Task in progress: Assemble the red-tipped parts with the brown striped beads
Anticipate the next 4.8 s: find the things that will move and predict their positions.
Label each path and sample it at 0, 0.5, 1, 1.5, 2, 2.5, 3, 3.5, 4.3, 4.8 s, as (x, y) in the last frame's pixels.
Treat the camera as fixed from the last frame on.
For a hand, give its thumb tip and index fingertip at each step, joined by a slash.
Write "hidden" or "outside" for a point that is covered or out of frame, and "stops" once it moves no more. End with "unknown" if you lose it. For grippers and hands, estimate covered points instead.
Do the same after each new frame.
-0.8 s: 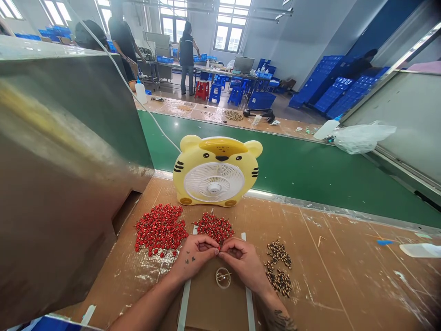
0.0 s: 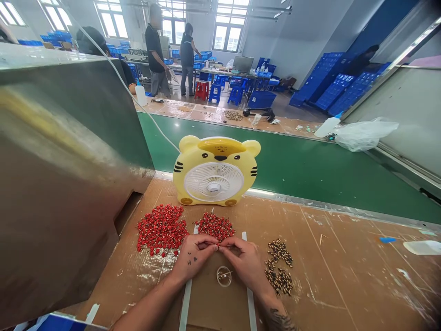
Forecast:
thin wooden glue stick: (224, 274) (224, 274) (222, 276) (224, 272) (225, 272) (226, 272) (227, 273) (233, 264) (230, 253) (233, 272)
small red-tipped part: hidden hidden hidden (215, 238) (216, 246) (217, 251) (215, 245) (218, 248) stops
left hand: (217, 247)/(220, 245) (184, 237)/(187, 237) (178, 253)/(184, 259) (218, 239)/(216, 238) (217, 247)/(213, 243) (219, 252)/(213, 245) (216, 247)/(213, 243) (219, 252)/(218, 247) (222, 255)/(221, 252) (222, 254)/(219, 250)
right hand: (221, 247)/(219, 248) (234, 271)/(234, 267) (229, 272)/(227, 282) (231, 272)/(233, 281) (225, 271)/(231, 278) (222, 272)/(229, 276) (231, 272)/(238, 282) (241, 262)/(243, 270) (240, 250)/(243, 262) (236, 265)/(244, 276)

